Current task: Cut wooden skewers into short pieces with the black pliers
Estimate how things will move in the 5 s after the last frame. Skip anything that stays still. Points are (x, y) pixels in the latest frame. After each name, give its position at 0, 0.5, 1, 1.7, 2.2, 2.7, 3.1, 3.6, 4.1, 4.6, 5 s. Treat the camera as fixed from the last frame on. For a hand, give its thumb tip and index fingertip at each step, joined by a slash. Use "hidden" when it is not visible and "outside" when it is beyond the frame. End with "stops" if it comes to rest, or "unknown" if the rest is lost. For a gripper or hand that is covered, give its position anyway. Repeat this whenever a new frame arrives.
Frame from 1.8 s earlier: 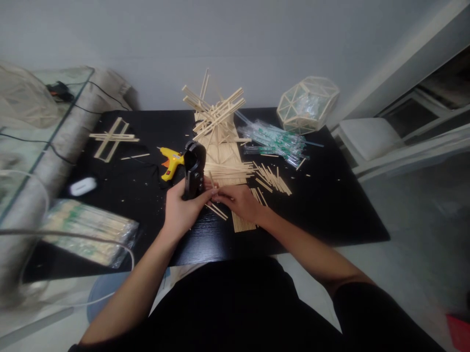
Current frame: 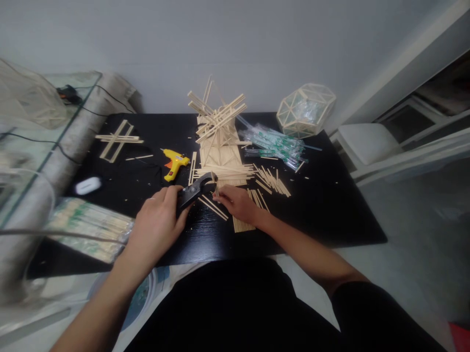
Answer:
black pliers: (195, 191) (206, 193) (205, 193) (198, 192) (187, 196) (197, 201) (206, 201) (212, 202) (214, 201) (218, 214) (218, 214)
wooden skewer: (217, 189) (215, 192) (214, 190) (206, 187) (198, 189) (204, 193) (215, 198) (220, 200) (224, 200) (235, 214) (235, 215)
left hand: (189, 203)/(183, 192) (193, 205)/(190, 189) (184, 206)/(188, 200) (175, 204)/(182, 196) (190, 204)/(183, 208) (197, 206)/(191, 219) (207, 206)/(200, 218) (211, 209)/(206, 216) (213, 206)/(206, 214) (224, 215)/(215, 216) (224, 215)/(210, 220)
right hand: (214, 197)/(216, 201) (214, 198)/(213, 198) (213, 199)/(212, 198) (213, 200)/(214, 201) (217, 202)/(215, 199) (214, 192)/(216, 203) (216, 200)/(214, 208) (221, 201)/(221, 213) (222, 202)/(222, 208) (221, 200)/(222, 207) (222, 198)/(222, 206)

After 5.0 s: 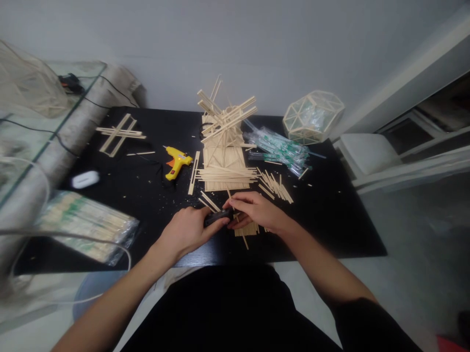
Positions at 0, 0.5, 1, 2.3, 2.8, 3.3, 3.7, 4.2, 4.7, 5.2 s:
black pliers: (219, 217) (208, 192) (198, 163) (188, 171) (186, 171) (190, 173) (193, 174) (182, 173) (182, 167) (175, 166)
wooden skewer: (238, 220) (242, 207) (231, 227) (225, 204) (215, 203) (214, 208) (217, 204) hidden hidden hidden
left hand: (226, 218)/(211, 223) (212, 198)/(198, 213) (212, 178)/(204, 189) (200, 183)/(193, 192) (198, 182)/(191, 192) (201, 183)/(195, 193) (204, 184)/(200, 192) (182, 178)/(192, 183) (181, 175)/(194, 177) (170, 173)/(192, 177)
right hand: (225, 201)/(224, 209) (234, 190)/(231, 197) (221, 204)/(221, 205) (212, 185)/(214, 182) (211, 197)/(211, 193) (207, 201)/(207, 201) (218, 205)/(217, 202) (273, 190)/(271, 189) (259, 180)/(259, 178) (265, 172)/(263, 175)

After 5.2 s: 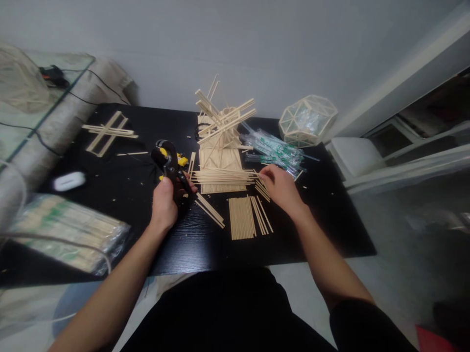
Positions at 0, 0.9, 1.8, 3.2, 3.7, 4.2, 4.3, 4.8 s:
black pliers: (170, 168) (187, 168) (255, 118) (256, 129) stops
wooden skewer: (234, 174) (227, 173) (288, 115) (288, 121) (286, 122) (287, 121) (286, 122) (290, 124)
left hand: (165, 175)/(187, 179) (187, 184)/(196, 183) (254, 138)/(240, 122) (234, 150)/(231, 147) (228, 153)/(228, 148) (232, 148)/(228, 144) stops
right hand: (262, 175)/(260, 177) (234, 174)/(238, 175) (285, 110)/(285, 108) (284, 114)/(278, 125) (283, 115)/(277, 129) (285, 117)/(276, 125) (286, 116)/(275, 130) (283, 113)/(277, 144)

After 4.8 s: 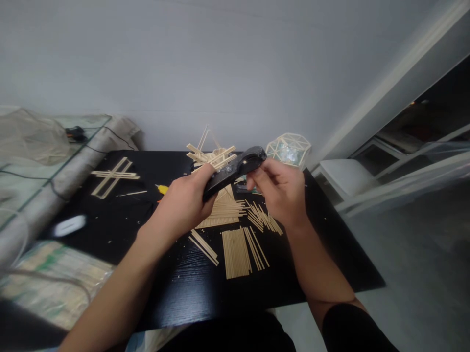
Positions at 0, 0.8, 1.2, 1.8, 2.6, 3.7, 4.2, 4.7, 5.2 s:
black pliers: (234, 172) (231, 173) (233, 173) (230, 171) (221, 166) (220, 170) (222, 170) (222, 170) (223, 164)
wooden skewer: (258, 171) (263, 173) (263, 173) (267, 170) (269, 172) (266, 183) (278, 197) (300, 153) (270, 180)
left hand: (215, 189)/(213, 187) (216, 189)/(216, 184) (214, 191)/(215, 186) (210, 191)/(213, 188) (201, 186)/(202, 183) (201, 188)/(199, 183) (208, 188)/(203, 184) (206, 189)/(203, 187) (210, 182)/(206, 179)
right hand: (250, 165)/(250, 187) (249, 166)/(249, 189) (250, 165)/(246, 187) (248, 165)/(245, 183) (252, 161)/(243, 173) (239, 182)/(243, 186) (251, 207)/(250, 210) (293, 156)/(294, 154) (261, 152)/(257, 155)

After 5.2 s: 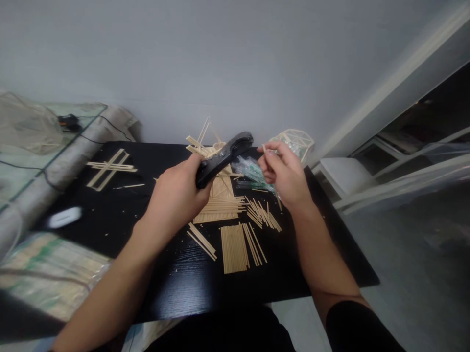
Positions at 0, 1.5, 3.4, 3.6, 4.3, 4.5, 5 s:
black pliers: (224, 158) (223, 159) (72, 111) (101, 111) (176, 113) stops
wooden skewer: (272, 176) (267, 168) (183, 179) (195, 188) (194, 197) stops
left hand: (210, 177)/(206, 173) (209, 178)/(205, 178) (148, 141)/(142, 135) unknown
right hand: (265, 147)/(260, 150) (244, 155)/(240, 164) (213, 222)/(229, 207) (210, 234)/(217, 221) (205, 231)/(202, 235) (206, 232)/(202, 233) (206, 236)/(202, 234)

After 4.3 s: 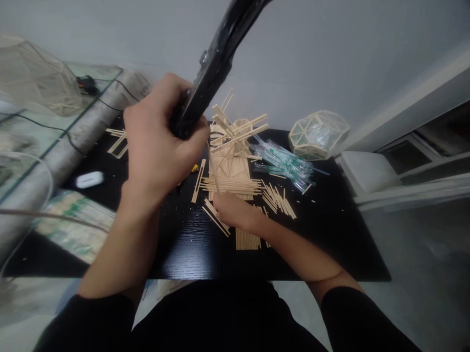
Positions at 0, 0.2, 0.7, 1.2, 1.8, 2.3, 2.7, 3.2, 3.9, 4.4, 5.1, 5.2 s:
black pliers: (214, 64) (220, 66) (216, 67) (226, 67) (284, 146) (229, 175) (222, 177) (212, 177) (207, 177) (206, 178) (198, 179) (193, 182)
wooden skewer: (214, 172) (215, 173) (216, 174) (218, 183) (235, 198) (229, 198) (226, 197) (225, 194) stops
left hand: (196, 128)/(204, 113) (199, 128)/(207, 113) (199, 129)/(206, 115) (206, 129)/(209, 117) (235, 170)/(248, 151) (229, 195)/(229, 187) (228, 198)/(225, 192) (228, 199)/(221, 193) (226, 200)/(219, 196) (227, 200)/(219, 196) (216, 202)/(210, 192) (204, 202)/(199, 195)
right hand: (220, 209)/(216, 211) (221, 209)/(216, 210) (220, 213)/(216, 211) (227, 196)/(226, 195) (234, 198)/(234, 189) (224, 203)/(223, 204) (221, 207)/(218, 208) stops

